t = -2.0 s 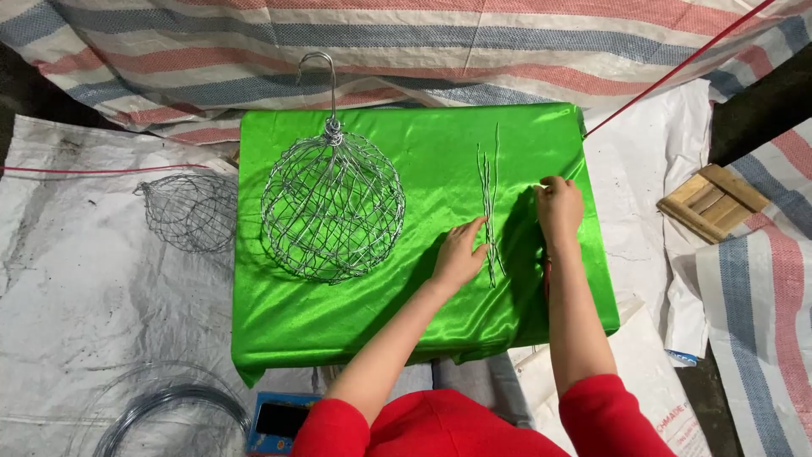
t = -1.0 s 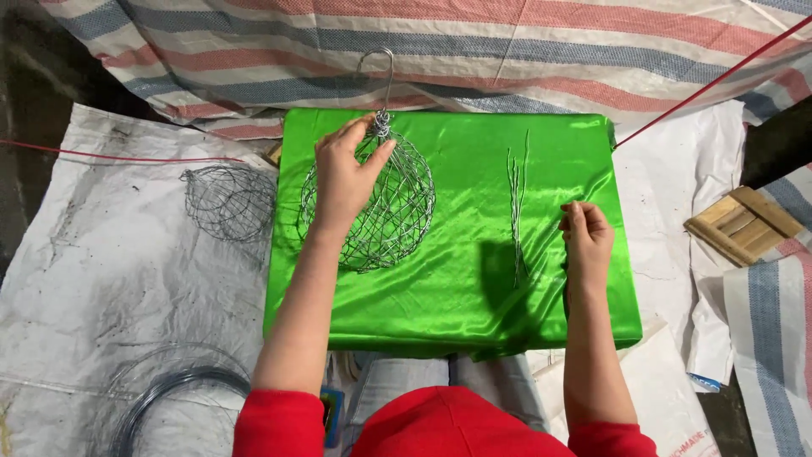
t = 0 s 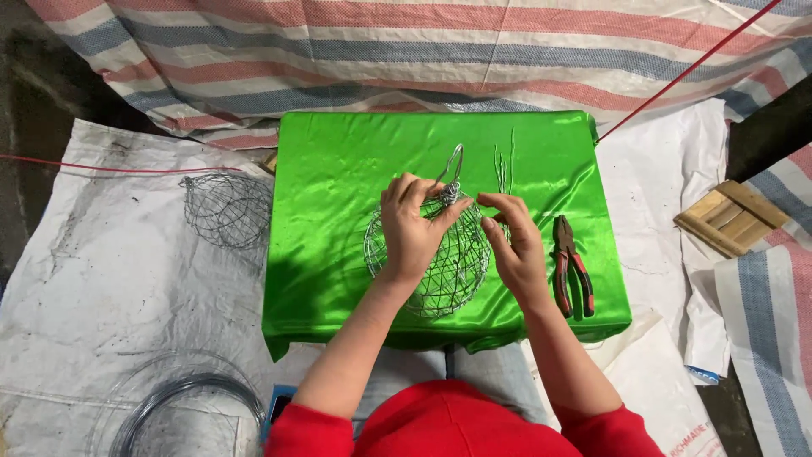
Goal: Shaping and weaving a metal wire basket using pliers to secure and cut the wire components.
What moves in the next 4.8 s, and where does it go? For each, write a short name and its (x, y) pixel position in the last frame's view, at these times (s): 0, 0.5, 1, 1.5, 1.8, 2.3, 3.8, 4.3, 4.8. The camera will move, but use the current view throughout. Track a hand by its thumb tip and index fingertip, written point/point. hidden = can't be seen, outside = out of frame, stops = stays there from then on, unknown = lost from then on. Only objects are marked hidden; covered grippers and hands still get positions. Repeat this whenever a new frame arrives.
short piece of wire: (480, 209) (458, 204) hidden hidden hidden hidden hidden hidden hidden
left hand: (471, 200)/(446, 195) (447, 210)/(451, 190) (450, 212)/(456, 192) (453, 217)/(455, 191) stops
right hand: (484, 218)/(480, 193) (462, 222)/(462, 197) (466, 204)/(461, 201) (462, 207)/(459, 205) (464, 210)/(467, 200) (461, 217)/(464, 198) (458, 207)/(443, 196) (447, 215)/(443, 192) (443, 212)/(442, 193)

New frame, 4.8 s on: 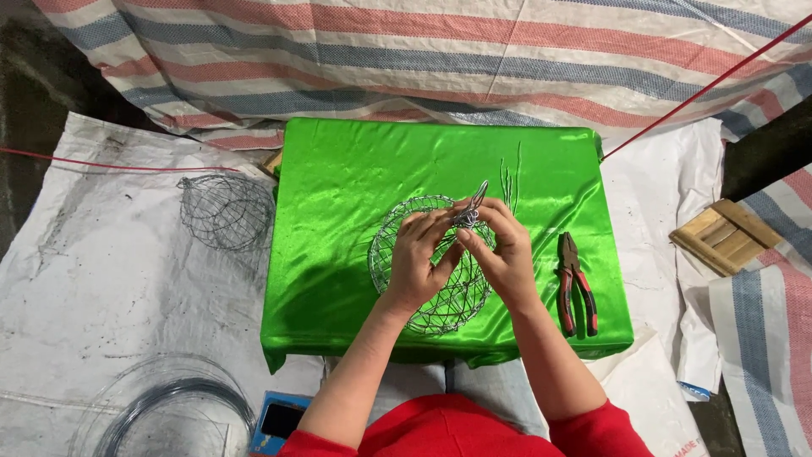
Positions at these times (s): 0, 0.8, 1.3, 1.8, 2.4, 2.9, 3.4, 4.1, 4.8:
round wire basket with hook: (431, 263) (430, 263) (436, 262) (441, 266) (443, 269) (435, 275) (443, 275) (437, 269) (437, 264)
red and black pliers: (572, 282) (572, 282) (572, 282) (611, 284) (584, 315) (524, 323) (507, 312) (504, 307) (501, 297)
left hand: (468, 241)/(468, 213) (463, 241)/(463, 216) (463, 233)/(463, 211) (469, 237)/(465, 212) (463, 235)/(470, 209) (462, 234)/(472, 215) (464, 240)/(474, 227) (460, 234)/(473, 224) (463, 221)/(476, 219)
right hand: (457, 231)/(456, 212) (456, 234)/(453, 209) (567, 296)/(602, 277) (604, 293)/(604, 281) (560, 338)/(531, 292) (510, 336)/(476, 310) (500, 322)/(462, 305) (498, 335)/(464, 320) (490, 322)/(454, 301)

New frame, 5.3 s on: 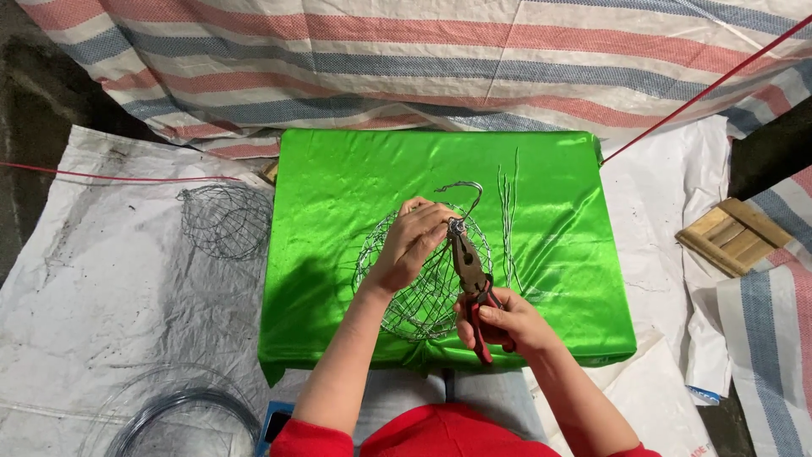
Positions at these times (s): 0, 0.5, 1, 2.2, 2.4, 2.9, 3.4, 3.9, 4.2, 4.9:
round wire basket with hook: (424, 269) (415, 272) (423, 271) (420, 266) (420, 263) (418, 263) (430, 263) (434, 257) stops
red and black pliers: (477, 292) (484, 272) (520, 302) (486, 306) (477, 296) (489, 297) (547, 288) (559, 267) (552, 266) (553, 280)
left hand: (441, 226)/(465, 225) (448, 230)/(464, 228) (458, 229)/(469, 223) (475, 236)/(478, 211) (477, 236)/(479, 211) (472, 232)/(474, 210) (463, 226)/(462, 194) (387, 229)/(383, 209) (386, 241)/(386, 218) (392, 268)/(384, 224)
right hand: (481, 308)/(460, 310) (488, 294)/(485, 298) (524, 321)/(496, 293) (492, 324)/(467, 289) (488, 321)/(462, 286) (494, 313)/(474, 285) (539, 296)/(534, 280) (553, 282)/(576, 260) (549, 282)/(571, 260) (605, 191)/(606, 197)

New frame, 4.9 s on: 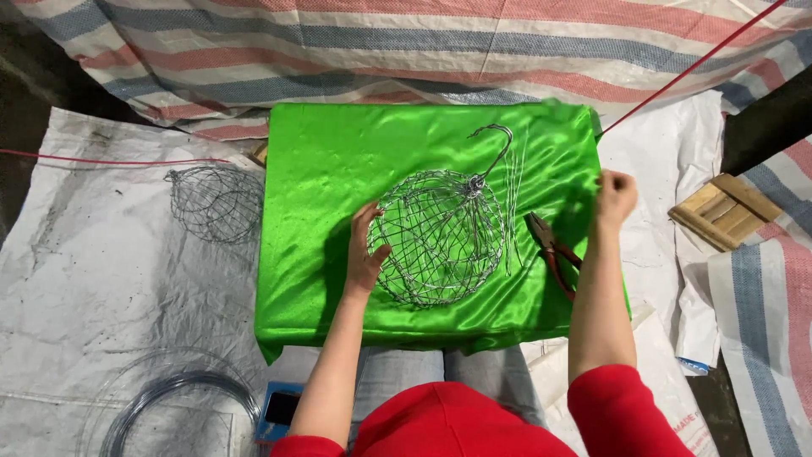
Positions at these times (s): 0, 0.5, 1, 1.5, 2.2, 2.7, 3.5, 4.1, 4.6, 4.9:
round wire basket with hook: (436, 236) (439, 236) (443, 215) (436, 218) (434, 222) (435, 218) (434, 218) (439, 226) stops
left hand: (395, 248)/(385, 204) (391, 234)/(387, 211) (392, 227)/(384, 223) (409, 226)/(375, 192) (391, 229)/(378, 192) (382, 226)/(373, 195) (396, 226)/(375, 193) (407, 241)/(385, 218) stops
right hand: (605, 169)/(606, 175) (507, 235)/(510, 204) (504, 190)/(497, 160) (493, 192)/(475, 144) (439, 175)/(424, 138) (418, 171)/(404, 136) (488, 205)/(491, 183) (498, 204)/(492, 193) (493, 207)/(485, 195) (493, 206)/(485, 193)

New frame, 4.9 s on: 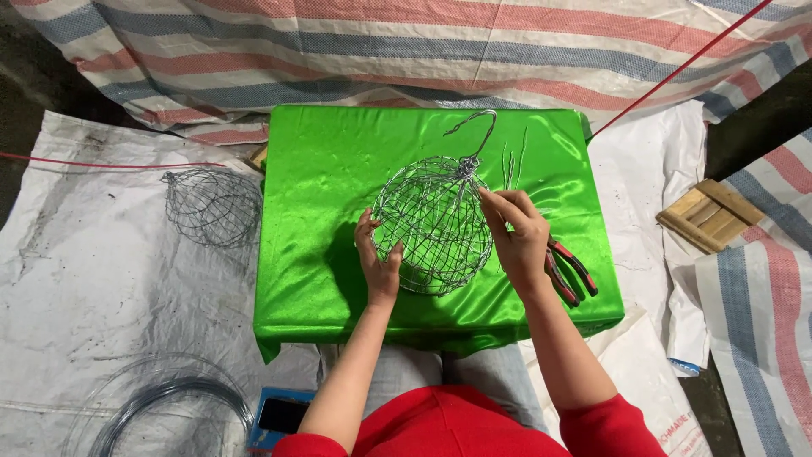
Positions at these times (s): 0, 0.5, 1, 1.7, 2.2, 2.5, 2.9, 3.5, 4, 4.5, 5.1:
left hand: (404, 239)/(382, 221) (404, 240)/(382, 221) (408, 243)/(383, 219) (408, 242)/(384, 222) (413, 244)/(387, 226) (392, 253)/(376, 227) (390, 257)/(366, 231) (389, 202)/(386, 177) (390, 211)/(384, 183) stops
right hand: (485, 202)/(477, 190) (480, 196)/(474, 188) (477, 189)/(482, 188) (487, 195)/(482, 188) (496, 216)/(499, 187) (494, 204)/(493, 166) (505, 194)/(484, 164) (507, 182)/(476, 160) (500, 189)/(481, 167) (492, 192)/(479, 168) (507, 194)/(486, 164)

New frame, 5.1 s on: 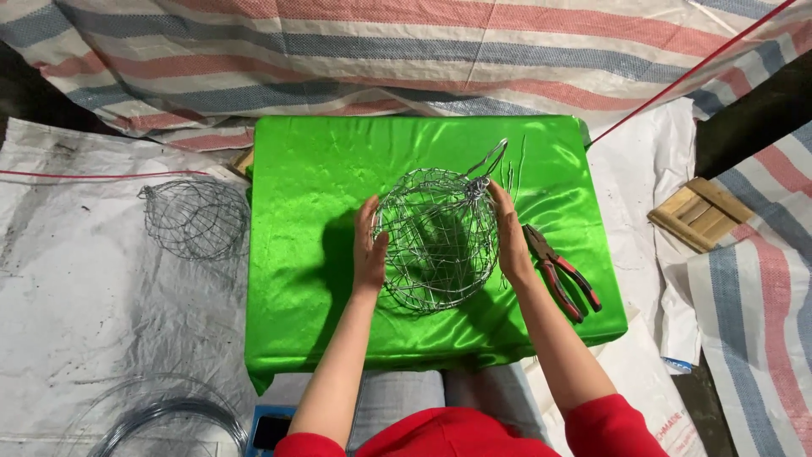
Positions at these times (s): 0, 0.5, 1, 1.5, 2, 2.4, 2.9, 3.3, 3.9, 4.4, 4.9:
round wire basket with hook: (435, 239) (442, 230) (437, 250) (437, 243) (437, 242) (441, 243) (447, 257) (442, 252) stops
left hand: (387, 230)/(379, 195) (381, 221)/(378, 192) (415, 284)/(372, 261) (400, 238)/(374, 191) (418, 226)/(393, 187) (418, 231)/(398, 191) (452, 286)/(418, 242) (446, 278)/(406, 256) (437, 297)/(400, 278) (441, 265)/(439, 257) (430, 269)/(428, 267)
right hand: (511, 212)/(488, 179) (482, 252)/(503, 211) (481, 239)/(476, 202) (489, 235)/(488, 195) (482, 238)/(481, 197) (474, 243)/(486, 196) (509, 227)/(503, 198) (486, 250)/(499, 205) (473, 264)/(497, 226) (446, 291)/(447, 260) (440, 280)/(433, 273)

